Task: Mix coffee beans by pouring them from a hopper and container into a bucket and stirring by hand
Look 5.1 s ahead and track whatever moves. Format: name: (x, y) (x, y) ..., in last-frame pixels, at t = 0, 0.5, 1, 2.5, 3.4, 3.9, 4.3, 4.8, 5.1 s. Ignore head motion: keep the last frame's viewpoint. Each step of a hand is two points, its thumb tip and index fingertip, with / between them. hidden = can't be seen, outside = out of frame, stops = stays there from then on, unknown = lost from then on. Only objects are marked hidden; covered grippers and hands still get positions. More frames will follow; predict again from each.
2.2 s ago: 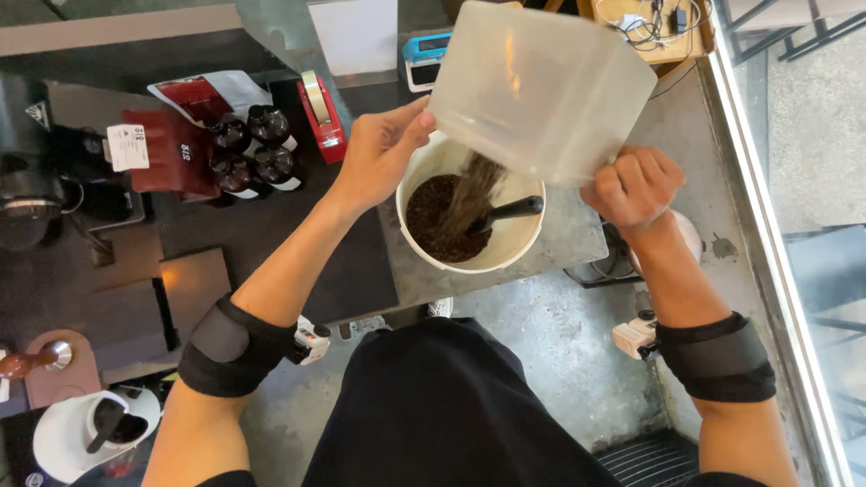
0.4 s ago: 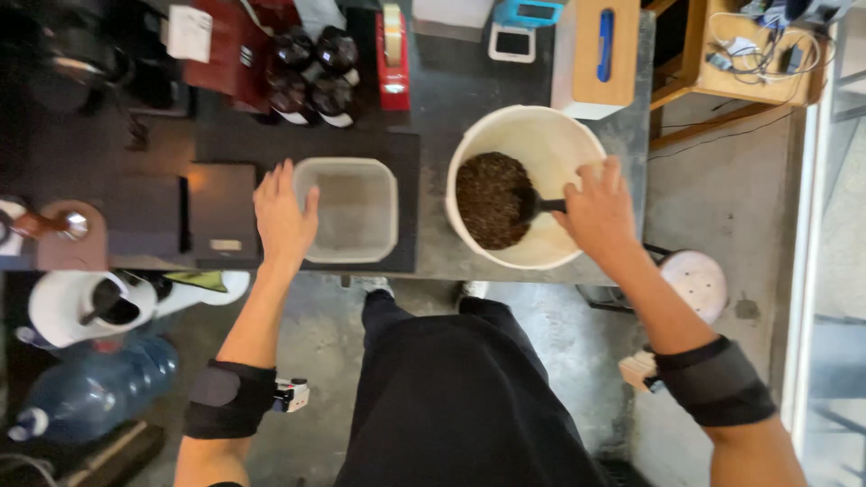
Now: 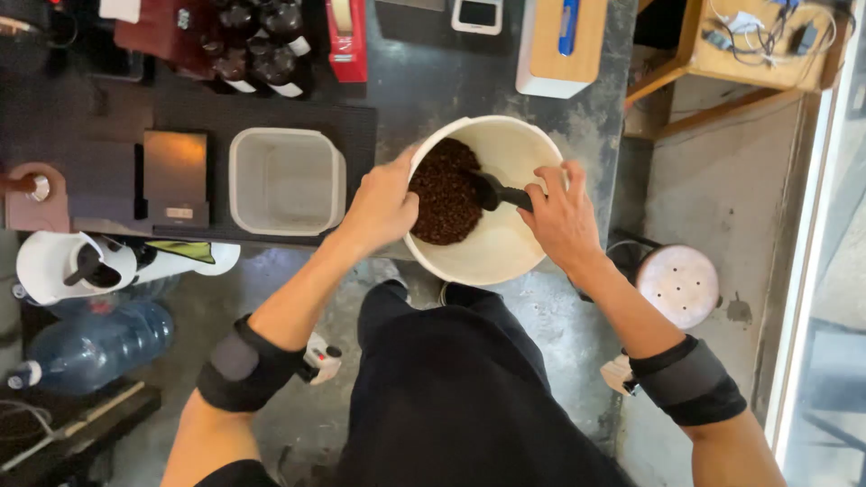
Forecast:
white plastic bucket: (484, 199) (496, 196) (515, 186) (488, 196) (483, 194) (490, 194) (495, 197) (491, 189) (496, 199)
black plastic scoop: (502, 193) (503, 177) (482, 221) (465, 168) (473, 193) (474, 165) (470, 191) (472, 184) (466, 175)
left hand: (412, 194)/(422, 143) (485, 197)/(500, 141) (471, 189)/(483, 131) (440, 201)/(451, 142) (442, 205)/(451, 146) (436, 203)/(450, 143) (437, 204)/(450, 146) (440, 204)/(447, 145) (445, 210)/(454, 152)
right hand: (520, 214)/(530, 193) (537, 196)/(536, 171) (505, 230)/(507, 222) (482, 199)/(484, 184) (500, 208)/(503, 207) (510, 181)/(513, 178) (474, 209)/(470, 194) (509, 199)/(513, 202) (478, 202)/(477, 187)

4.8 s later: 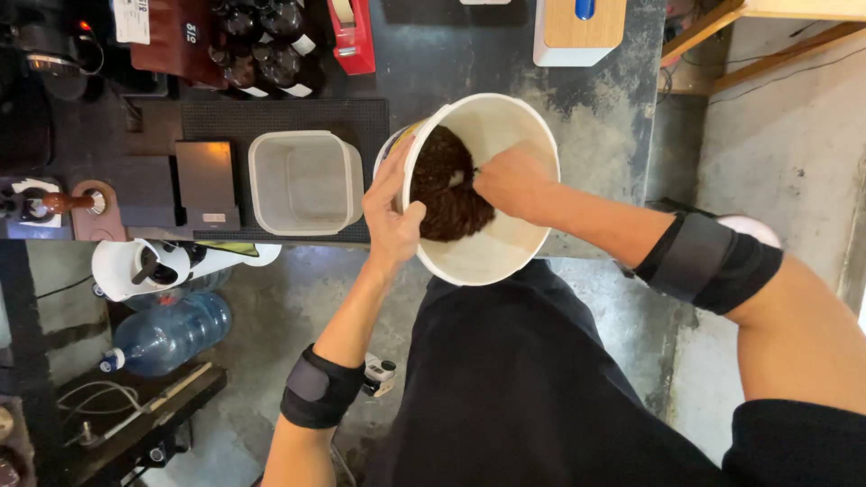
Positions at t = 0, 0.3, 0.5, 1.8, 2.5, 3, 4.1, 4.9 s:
black plastic scoop: (468, 176) (458, 169) (465, 163) (462, 193) (464, 193) (462, 208) (466, 213) (461, 176)
left hand: (419, 207)/(421, 147) (426, 213)/(429, 154) (429, 214)/(437, 152) (432, 205)/(427, 149) (424, 208)/(426, 149) (428, 212)/(417, 157) (428, 223)/(426, 164) (413, 221)/(409, 166)
right hand: (504, 190)/(509, 193) (469, 197)/(469, 181) (503, 172)/(504, 166) (463, 212)/(465, 203) (467, 212)/(468, 199) (485, 205)/(486, 198) (478, 220)/(494, 225) (487, 201)/(482, 179)

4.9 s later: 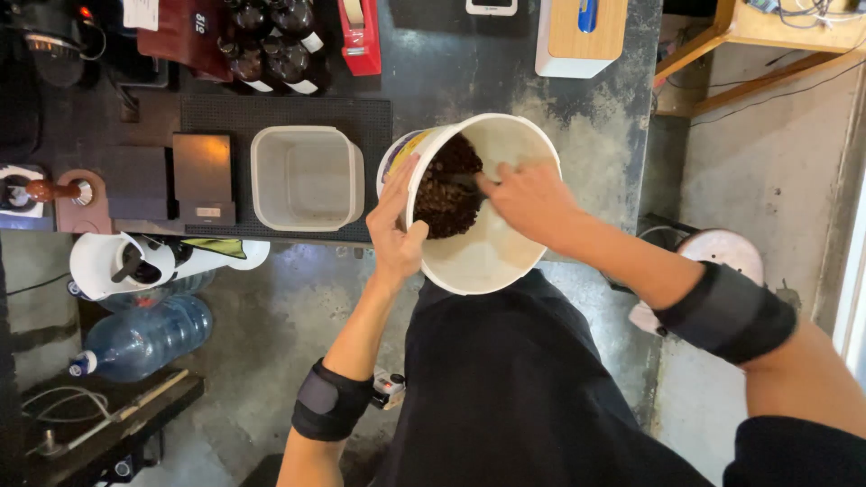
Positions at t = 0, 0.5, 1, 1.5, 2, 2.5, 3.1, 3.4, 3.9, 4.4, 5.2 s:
white plastic bucket: (474, 200) (473, 200) (455, 181) (461, 176) (472, 173) (466, 186) (462, 189) (457, 191) stops
black plastic scoop: (467, 180) (445, 187) (467, 159) (492, 159) (466, 189) (473, 159) (458, 147) (457, 188) (463, 176) (459, 173) (466, 152)
left hand: (422, 222)/(420, 167) (409, 225)/(411, 165) (378, 202)/(368, 173) (399, 211)/(402, 182) (408, 193)/(401, 158) (417, 198)/(417, 158) (408, 211)/(410, 159) (407, 218)/(408, 163) (409, 223)/(415, 167) (414, 228)/(416, 173) (395, 214)/(402, 157)
right hand: (492, 205)/(487, 184) (475, 197)/(473, 191) (510, 195)/(494, 155) (524, 186)/(516, 150) (476, 203)/(488, 189) (511, 179)/(513, 180) (481, 176)/(471, 145) (484, 196)/(486, 192) (460, 191)/(461, 179) (479, 201)/(482, 192) (501, 170)/(501, 166)

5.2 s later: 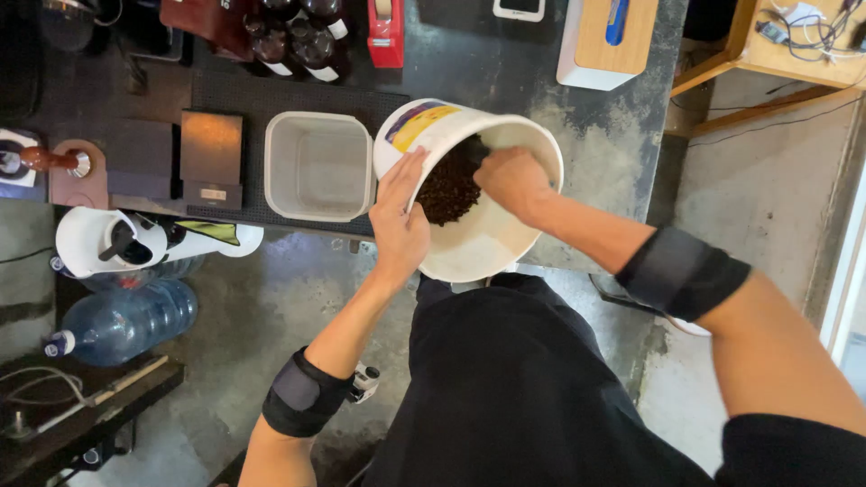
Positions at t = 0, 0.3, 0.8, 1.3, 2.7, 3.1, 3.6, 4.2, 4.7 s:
white plastic bucket: (471, 189) (477, 192) (476, 186) (469, 177) (530, 163) (535, 181) (548, 181) (542, 181) (543, 186)
black plastic scoop: (478, 156) (461, 204) (483, 152) (459, 210) (489, 168) (498, 166) (566, 189) (509, 145) (565, 199)
left hand: (408, 209)/(422, 153) (413, 212)/(433, 157) (403, 205)/(425, 150) (387, 179)/(393, 128) (469, 209)/(459, 186) (503, 195)/(498, 176) (553, 186)/(556, 202) (501, 182)/(498, 171) (554, 203)/(543, 208)
right hand: (511, 176)/(511, 173) (465, 216)/(476, 203) (510, 179)/(509, 172) (450, 202)/(451, 221) (578, 164)/(586, 148) (595, 182)/(599, 167) (615, 162)/(621, 146) (617, 166)/(625, 148) (604, 171)/(611, 157)

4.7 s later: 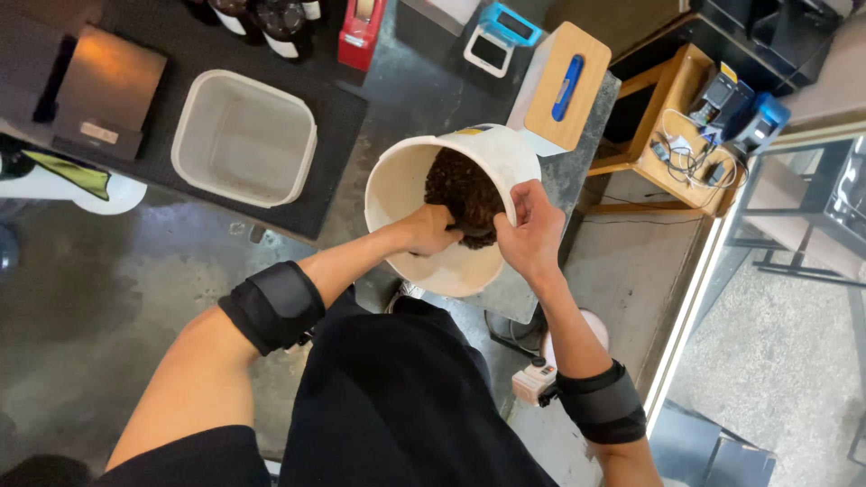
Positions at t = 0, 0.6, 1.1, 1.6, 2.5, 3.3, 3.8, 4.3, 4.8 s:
black plastic scoop: (467, 231) (444, 171) (468, 239) (440, 213) (452, 231) (462, 217) (468, 208) (436, 186) (473, 205)
left hand: (457, 232)/(446, 235) (421, 202)/(422, 185) (457, 236)/(453, 234) (420, 231)/(411, 230) (448, 235)/(435, 231) (423, 235)/(425, 234) (469, 211)/(467, 226) (414, 222)/(419, 223) (470, 216)/(463, 220)
right hand: (506, 212)/(515, 201) (516, 216)/(523, 206) (527, 216)/(533, 201) (518, 224)/(526, 208) (510, 227)/(517, 217) (509, 228)/(517, 220) (525, 230)/(536, 223) (517, 232)/(526, 225) (527, 230)/(536, 221)

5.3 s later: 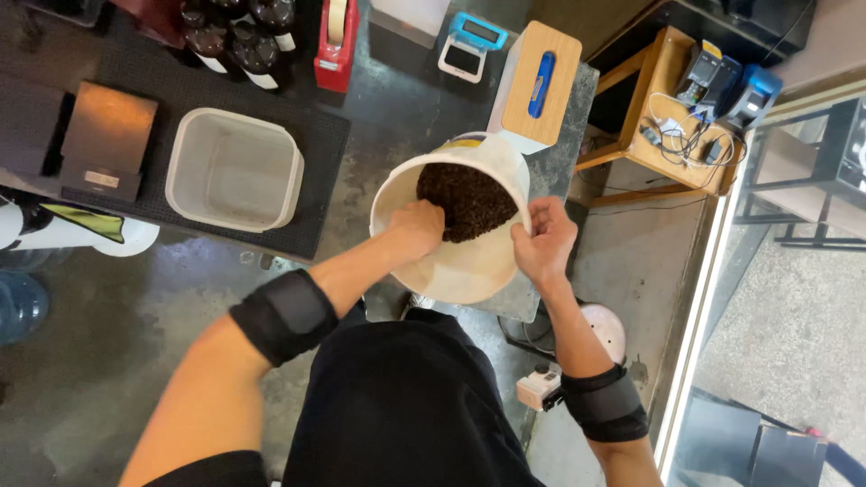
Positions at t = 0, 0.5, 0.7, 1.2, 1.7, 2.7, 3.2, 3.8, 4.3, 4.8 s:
black plastic scoop: (472, 201) (472, 192) (440, 191) (442, 192) (443, 194) (435, 199) (426, 195) (414, 191) (420, 197) (426, 203)
left hand: (427, 234)/(425, 229) (467, 199)/(457, 211) (433, 201)/(424, 217) (435, 237)/(438, 233) (437, 203)/(434, 211) (433, 203)/(435, 216) (418, 247)/(416, 247) (406, 209)/(398, 196) (432, 246)/(427, 243) (413, 216)/(410, 227)
right hand: (521, 224)/(528, 214) (523, 225)/(532, 217) (527, 226)/(535, 216) (508, 223)/(515, 214) (522, 221)/(529, 214) (504, 224)/(511, 218) (490, 230)/(496, 222) (492, 232)/(497, 222) (491, 229)/(496, 221) (501, 221)/(508, 214)

